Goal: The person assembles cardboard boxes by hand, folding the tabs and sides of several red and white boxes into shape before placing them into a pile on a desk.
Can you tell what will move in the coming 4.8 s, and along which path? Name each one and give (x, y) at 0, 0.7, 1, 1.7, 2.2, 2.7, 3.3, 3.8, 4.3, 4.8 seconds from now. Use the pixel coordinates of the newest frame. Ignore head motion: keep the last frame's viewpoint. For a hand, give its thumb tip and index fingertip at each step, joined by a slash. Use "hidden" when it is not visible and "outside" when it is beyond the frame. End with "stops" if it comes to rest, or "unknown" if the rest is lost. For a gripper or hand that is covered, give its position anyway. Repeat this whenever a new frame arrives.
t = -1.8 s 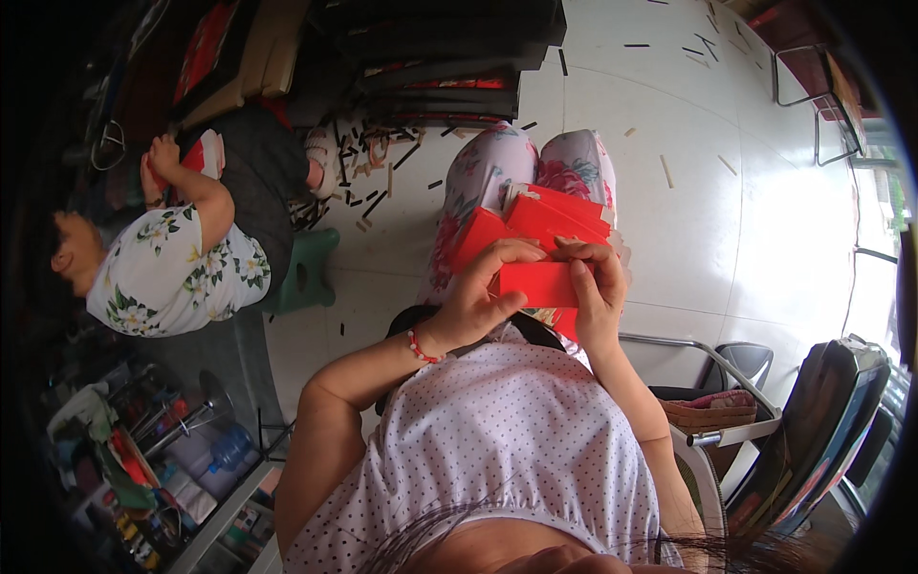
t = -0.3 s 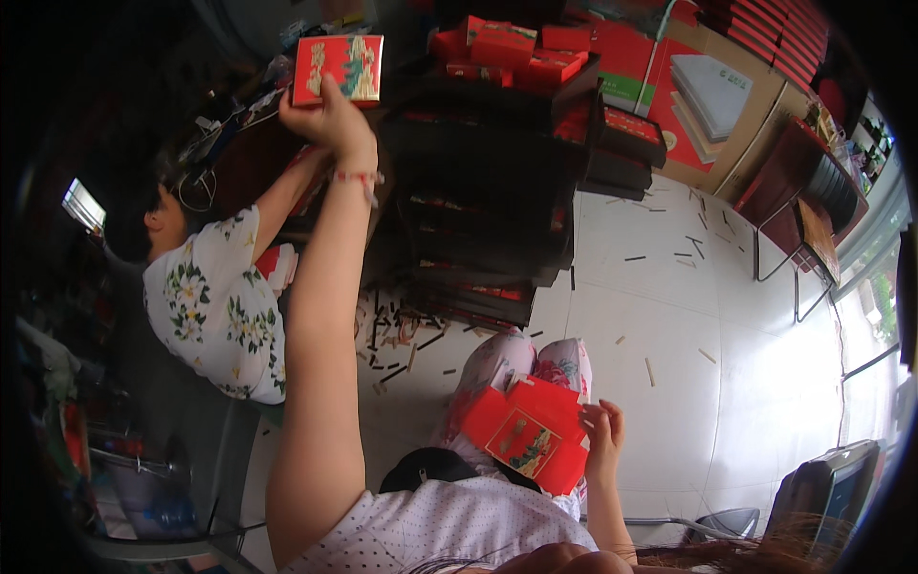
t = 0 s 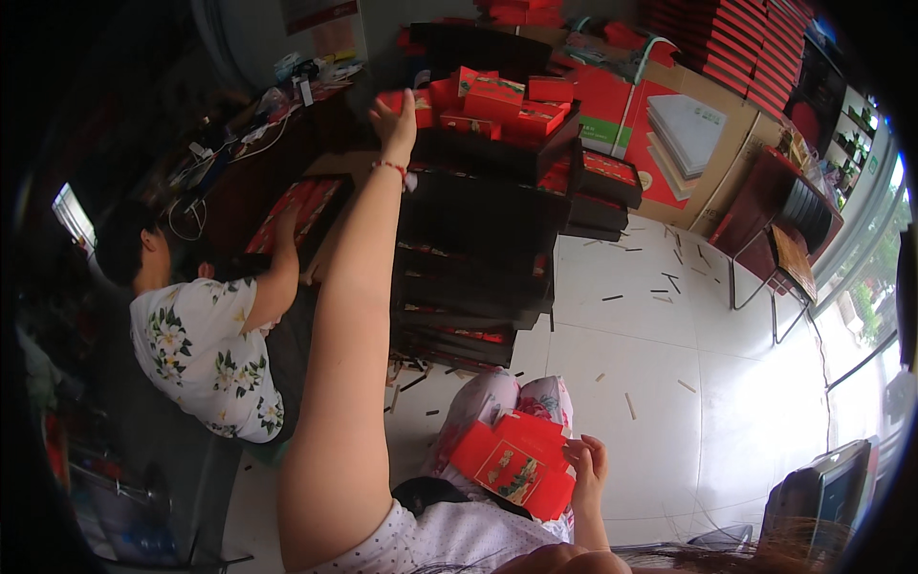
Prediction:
red printed cardboard box: (400, 105) (382, 123) (387, 114) hidden hidden hidden hidden (404, 111) stops
red printed cardboard box: (512, 466) (512, 466) (512, 466) (508, 464) (507, 468) (506, 473) (495, 413) (483, 430) (510, 416) (503, 424)
left hand: (407, 89)/(370, 96) (418, 153)/(392, 122) (422, 129)/(411, 100) (478, 442)/(499, 395) (481, 477)/(512, 440) (478, 474)/(507, 439) (447, 376)/(452, 396) (460, 419)/(458, 425) (491, 402)/(490, 407) (495, 415)/(490, 406)
right hand: (585, 448)/(581, 438) (578, 462)/(571, 460) (582, 459)/(575, 458) (538, 489)/(564, 441) (543, 477)/(562, 445) (561, 469)/(559, 456) (566, 417)/(567, 392) (522, 416)/(542, 406) (553, 411)/(575, 407) (541, 415)/(558, 418)

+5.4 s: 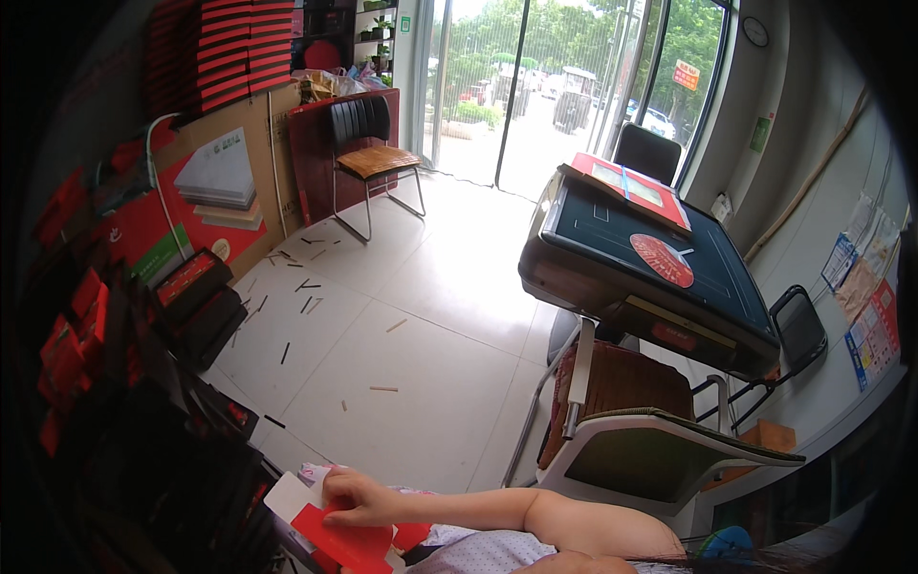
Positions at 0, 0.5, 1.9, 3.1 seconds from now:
red printed cardboard box: (341, 534) (314, 515) (326, 545) (325, 543)
left hand: (349, 509)/(319, 493) (359, 531)/(287, 510) (327, 555)/(310, 545) (326, 559)/(276, 544)
right hand: (328, 518)/(336, 503) (345, 537)/(310, 472) (335, 522)/(317, 478) (334, 522)/(314, 503)

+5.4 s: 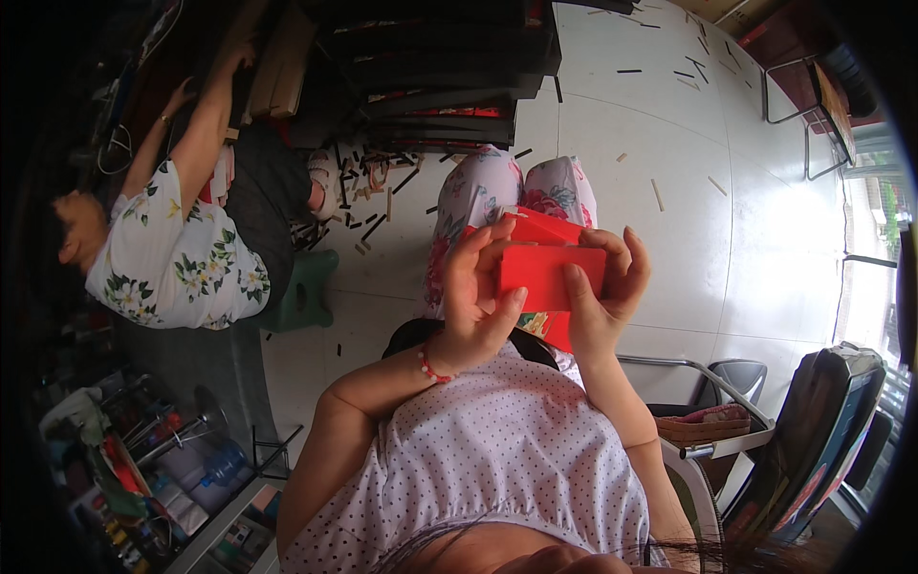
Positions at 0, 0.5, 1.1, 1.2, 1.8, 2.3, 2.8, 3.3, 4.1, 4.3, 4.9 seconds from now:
red printed cardboard box: (551, 277) (532, 273) (546, 286) (536, 273) (535, 266) (534, 280) (532, 284) (527, 277) (534, 274) (539, 277) (502, 237)
left hand: (522, 293)/(485, 223) (510, 282)/(503, 225) (534, 309)/(542, 248) (535, 294)/(541, 240) (528, 274)/(523, 244) (526, 279)/(523, 261) (522, 280)/(523, 268) (513, 269)/(507, 232) (511, 285)/(508, 274) (522, 302)/(522, 298) (470, 214)/(475, 195)
right hand: (570, 269)/(621, 228) (541, 280)/(553, 245) (570, 253)/(569, 249) (562, 246)/(561, 243) (538, 277)/(549, 244) (542, 272)/(545, 260) (546, 275)/(543, 268) (540, 267)/(554, 260) (585, 261)/(587, 222) (575, 268)/(583, 225) (560, 319)/(614, 221)

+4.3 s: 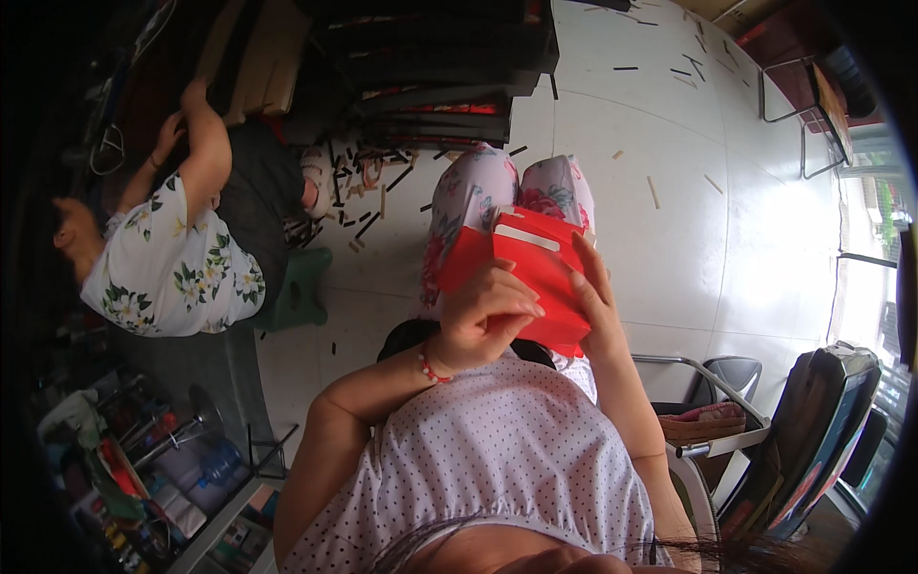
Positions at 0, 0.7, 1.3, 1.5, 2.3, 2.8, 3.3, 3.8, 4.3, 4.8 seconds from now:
red printed cardboard box: (542, 284) (505, 245) (498, 223) (495, 222) (495, 228) (500, 231) (511, 242) (522, 229) (531, 241) (551, 270)
left hand: (526, 310)/(527, 307) (474, 223)/(478, 202) (441, 214)/(484, 205) (440, 214)/(485, 201) (448, 217)/(488, 204) (453, 221)/(490, 206) (473, 229)/(509, 216) (488, 218)/(525, 210) (529, 266)/(463, 178) (540, 283)/(507, 211)
right hand: (576, 274)/(583, 231) (563, 327)/(616, 230) (522, 290)/(564, 219) (520, 278)/(567, 210) (523, 274)/(570, 211) (514, 275)/(564, 214) (514, 292)/(560, 241) (542, 270)/(561, 239) (600, 270)/(631, 198) (572, 287)/(599, 225)

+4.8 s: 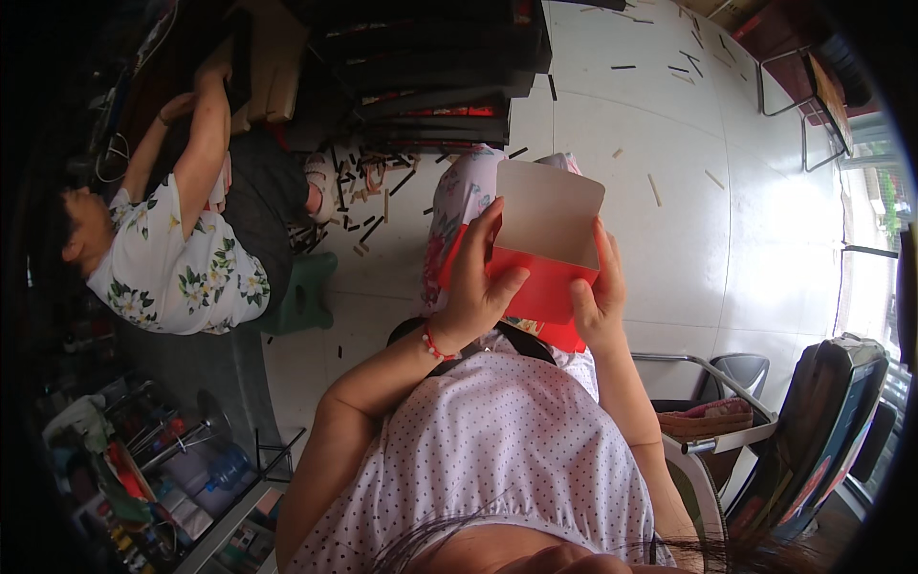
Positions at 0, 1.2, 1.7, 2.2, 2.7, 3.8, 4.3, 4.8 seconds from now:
red printed cardboard box: (545, 261) (535, 257) (536, 258) (536, 261) (535, 267) (538, 279) (529, 289) (528, 299)
left hand: (534, 274)/(500, 205) (527, 258)/(504, 207) (530, 271)/(507, 223) (531, 279)/(506, 245) (530, 275)/(490, 199) (534, 275)/(524, 239) (522, 260)/(524, 250) (515, 260)/(527, 254)
right hand: (566, 278)/(591, 216) (563, 269)/(577, 216) (573, 265)/(569, 258) (592, 257)/(607, 218) (562, 270)/(570, 242) (552, 273)/(553, 252) (549, 262)/(544, 251) (557, 261)/(545, 257)

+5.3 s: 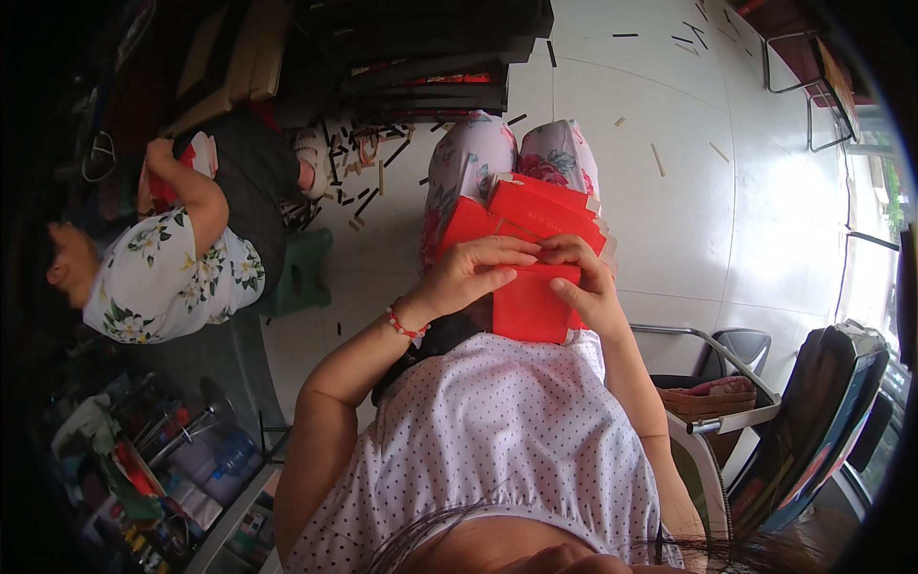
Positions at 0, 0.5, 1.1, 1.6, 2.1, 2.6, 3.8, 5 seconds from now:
red printed cardboard box: (534, 298) (532, 300) (546, 249) (486, 135) hidden hidden hidden hidden
red and white flat box blank: (528, 220) (528, 220) (528, 220) (528, 220) (528, 220) (528, 220) (538, 261) (498, 150)
left hand: (513, 277)/(531, 264) (518, 288)/(532, 264) (502, 286)/(495, 190) (440, 187)/(438, 130) unknown
right hand: (550, 283)/(548, 265) (544, 293)/(547, 274) (584, 230)/(587, 222) (631, 189)/(620, 160) (627, 206)/(616, 192) (625, 248)/(625, 229) (569, 340)/(600, 257) (679, 238)/(676, 187)

